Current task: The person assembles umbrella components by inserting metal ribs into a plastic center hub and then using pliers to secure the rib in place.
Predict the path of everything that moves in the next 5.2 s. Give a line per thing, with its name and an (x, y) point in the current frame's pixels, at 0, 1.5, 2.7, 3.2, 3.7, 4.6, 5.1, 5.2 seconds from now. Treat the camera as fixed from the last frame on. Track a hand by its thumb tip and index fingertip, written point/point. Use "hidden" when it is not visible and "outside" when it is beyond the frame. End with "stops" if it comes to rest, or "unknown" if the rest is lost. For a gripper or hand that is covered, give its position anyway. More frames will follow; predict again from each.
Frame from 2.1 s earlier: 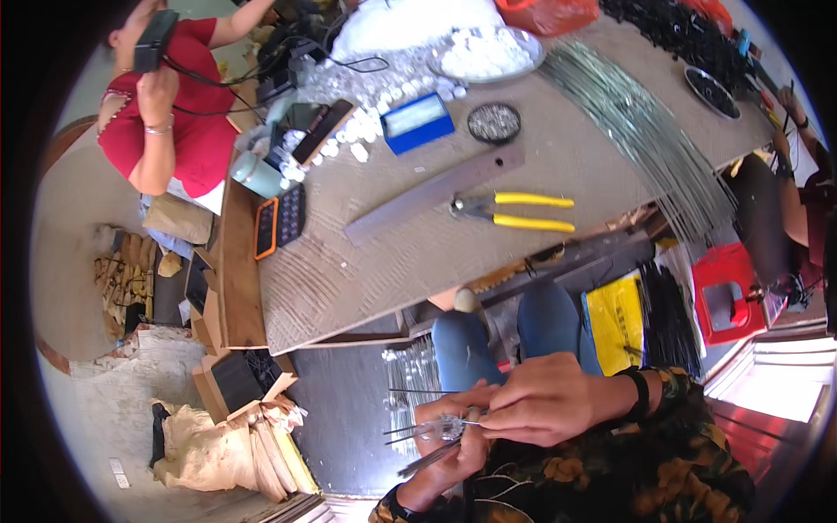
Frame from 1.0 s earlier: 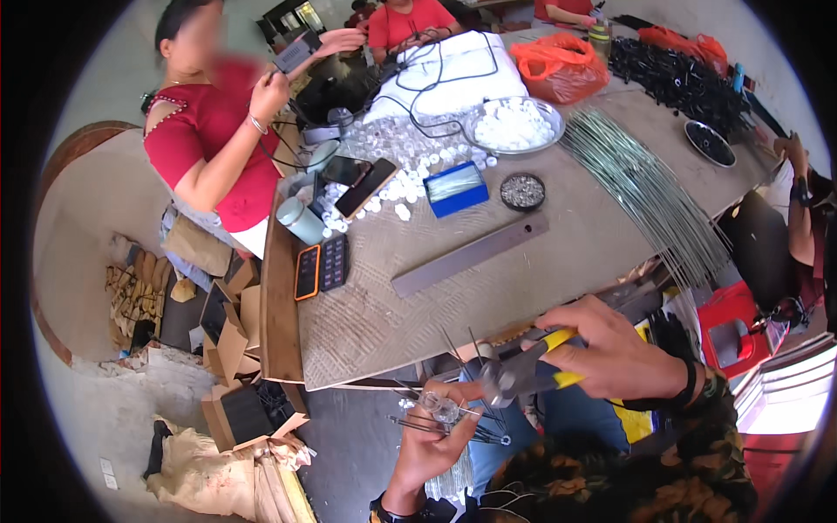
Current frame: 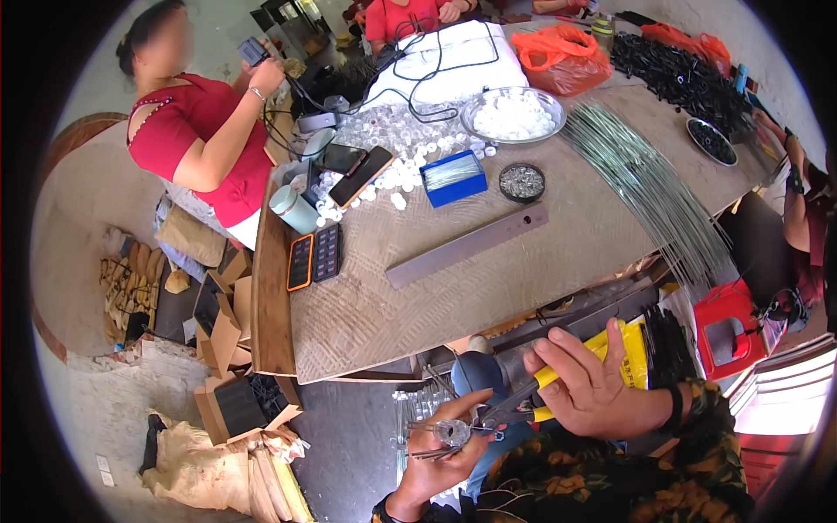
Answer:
yellow-handled pliers: (543, 390) (533, 434) (502, 412) (522, 434) (513, 405) (516, 163) stops
umbrella rib assembly with clear plastic hub: (451, 434) (454, 447) (427, 432) (433, 434) (414, 421) (380, 413) stops
left hand: (489, 433)/(481, 396) (505, 477)/(500, 421) (464, 448)/(452, 405) (412, 442)/(469, 409) (391, 432)/(454, 398) (347, 417)/(399, 386) stops
right hand: (536, 378)/(542, 370) (593, 452)/(543, 412) (540, 408)/(518, 390) (562, 455)/(548, 457) (537, 434)/(528, 438) (528, 187)/(536, 179) stops

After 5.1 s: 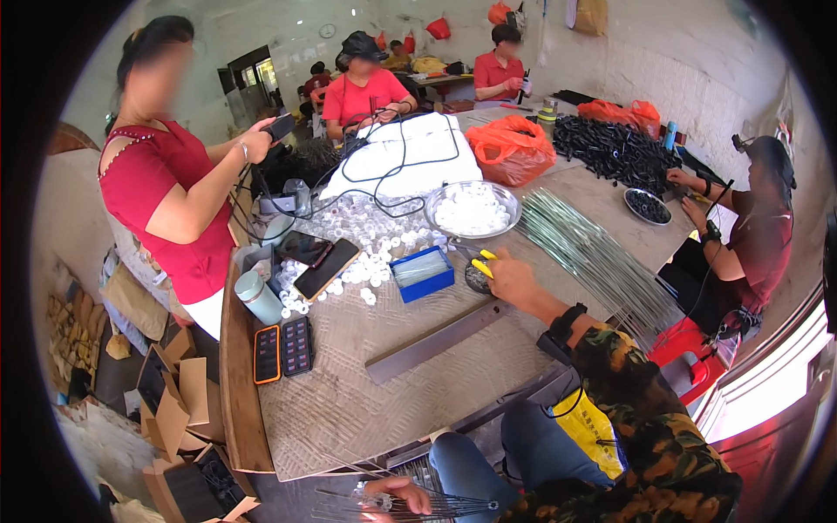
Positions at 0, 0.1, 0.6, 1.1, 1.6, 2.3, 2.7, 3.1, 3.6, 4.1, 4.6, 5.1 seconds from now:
yellow-handled pliers: (479, 260) (478, 260) (481, 253) (547, 382) (557, 467) (545, 458) (526, 455) (521, 460) (487, 443) (493, 476) (505, 465) (517, 477)
umbrella rib assembly with clear plastic hub: (396, 503) (397, 504) (398, 502) (452, 491) (487, 503) (480, 502) (457, 509) (447, 512) (433, 517) (408, 517) (434, 507) (442, 514)
left hand: (364, 512)/(402, 477) (365, 514)/(403, 478) (359, 506)/(401, 477) (444, 503)/(471, 455) (495, 512)/(499, 467) (478, 517)/(492, 481) (448, 520)/(473, 493) outside/(467, 496) outside/(453, 500) outside/(433, 494) (474, 496)/(446, 482) (481, 498)/(455, 484)
right hand: (488, 281)/(492, 273) (485, 280)/(489, 271) (490, 277)/(493, 267) (521, 435)/(524, 424) (522, 476)/(526, 463) (508, 504)/(510, 495) (484, 510)/(482, 499) (478, 512)/(475, 502) (461, 517)/(458, 503) (523, 460)/(502, 457) (527, 458)/(512, 434) (553, 463)/(552, 449)

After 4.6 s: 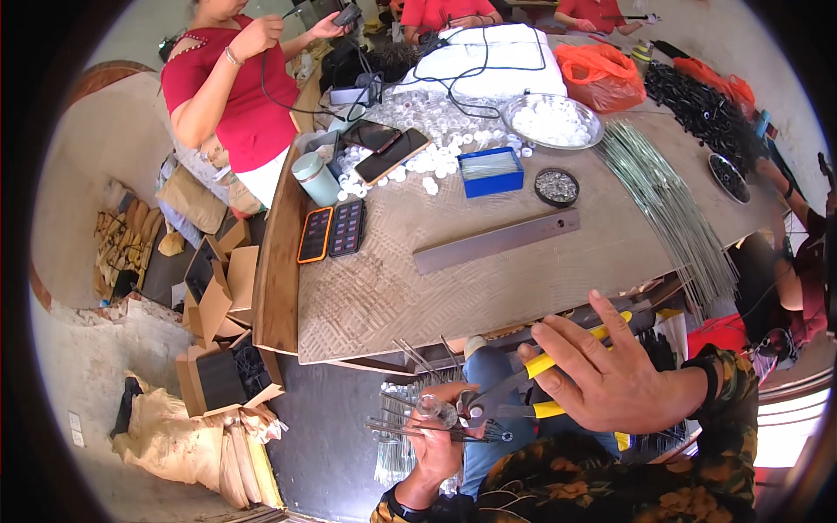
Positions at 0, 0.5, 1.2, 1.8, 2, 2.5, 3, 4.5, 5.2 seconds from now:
yellow-handled pliers: (530, 387) (540, 408) (579, 411) (592, 256) (591, 238) (589, 238) (615, 244) stops
umbrella rib assembly with clear plastic hub: (441, 417) (447, 427) (469, 429) (293, 460) hidden hidden hidden hidden hidden
bundle of thin metal ribs: hidden hidden hidden hidden hidden hidden hidden (535, 193) (506, 227)
left hand: (486, 415)/(462, 392) (493, 421)/(472, 397) (459, 446)/(497, 441) (310, 468)/(303, 431) (394, 434)/(379, 432) (425, 411)/(408, 407) (421, 391)/(417, 377) (581, 235)/(583, 241) (543, 260)/(548, 216)
right hand: (554, 389)/(547, 355) (577, 405)/(582, 389) (618, 422)/(600, 402) (612, 271)/(617, 242) (614, 254)/(619, 228) (617, 250)/(623, 231) (648, 225)/(662, 221) (585, 269)/(586, 243) (548, 356)/(536, 356)

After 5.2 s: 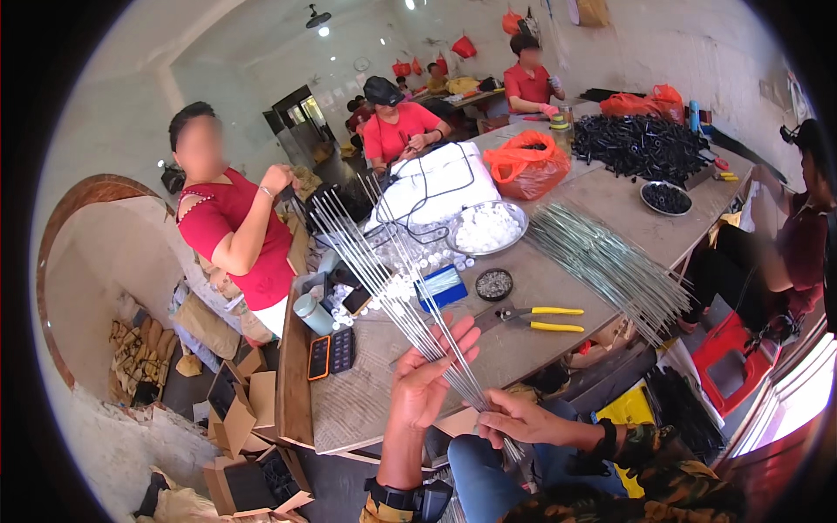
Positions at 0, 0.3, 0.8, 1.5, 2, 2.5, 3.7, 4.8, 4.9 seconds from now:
bundle of thin metal ribs: (425, 333) (430, 336) (438, 338) (441, 342) (444, 337) (445, 325) (532, 424) (565, 452) (565, 452)
left hand: (446, 349)/(451, 319) (452, 357)/(464, 331) (465, 366)/(475, 339) (479, 362)/(480, 345) (474, 366)/(483, 343) (486, 381)/(494, 370) (533, 440)/(537, 429) (520, 399)/(530, 397) (524, 402)/(534, 400)
right hand: (485, 415)/(479, 417) (477, 409)/(474, 407) (487, 397)/(484, 388) (487, 405)/(476, 403) (494, 390)/(489, 385) (503, 401)/(491, 404) (556, 452)/(550, 462) (586, 485)/(579, 499) (588, 488)/(580, 502)

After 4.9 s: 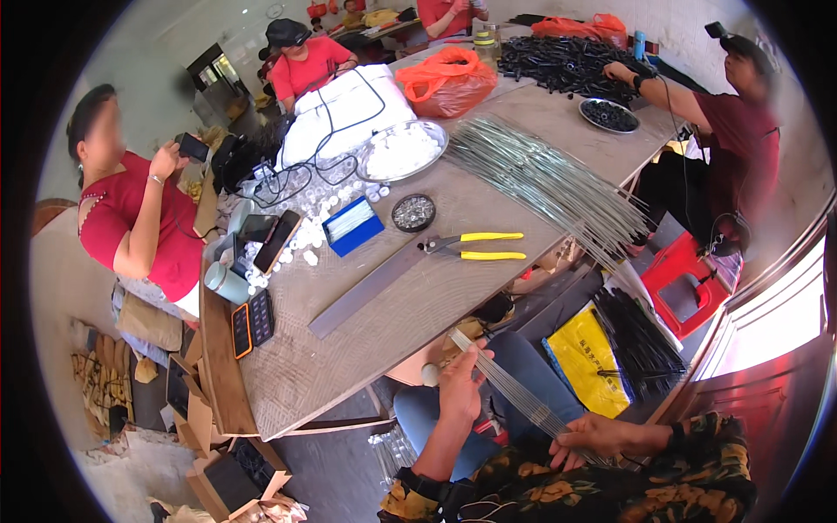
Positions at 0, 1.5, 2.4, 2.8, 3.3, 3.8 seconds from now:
bundle of thin metal ribs: (526, 399) (344, 305) (351, 309) (343, 303) (348, 318) (360, 319)
short thin tie wire: hidden hidden hidden hidden (337, 229) (347, 306)
left hand: (470, 346)/(480, 342) (259, 234)/(274, 233) (335, 338)/(338, 332) (357, 326)/(359, 313) (357, 327)/(354, 309) (349, 326)/(346, 309)
right hand: (558, 437)/(552, 451) (369, 328)/(359, 336) (364, 208)/(359, 207) (368, 210)/(366, 211) (357, 225)/(343, 208) (383, 309)/(341, 306)

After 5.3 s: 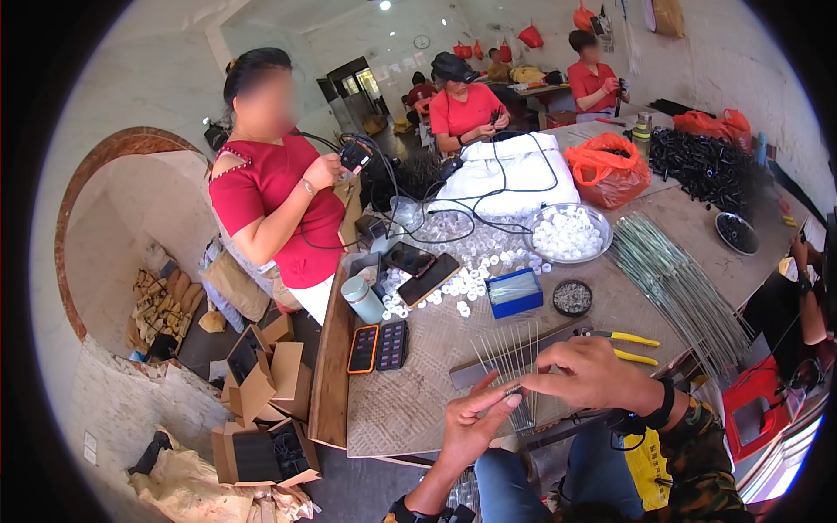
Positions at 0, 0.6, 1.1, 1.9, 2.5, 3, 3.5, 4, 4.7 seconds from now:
short thin tie wire: (526, 380) (519, 385) (517, 390) hidden hidden hidden hidden (543, 438) (543, 438)
left hand: (515, 402)/(519, 381) (512, 405)/(518, 385) (511, 407)/(517, 388) (515, 427)/(515, 404) (531, 441)/(524, 399) (526, 428)/(526, 386) (531, 432)/(525, 389) (533, 435)/(522, 384) (535, 433)/(519, 385)
right hand: (544, 388)/(531, 382) (540, 393)/(527, 382) (541, 394)/(532, 385) (514, 419)/(518, 400) (522, 426)/(517, 416) (520, 436)/(514, 425) (522, 399)/(524, 389) (524, 282)/(524, 281) (530, 303)/(518, 297)

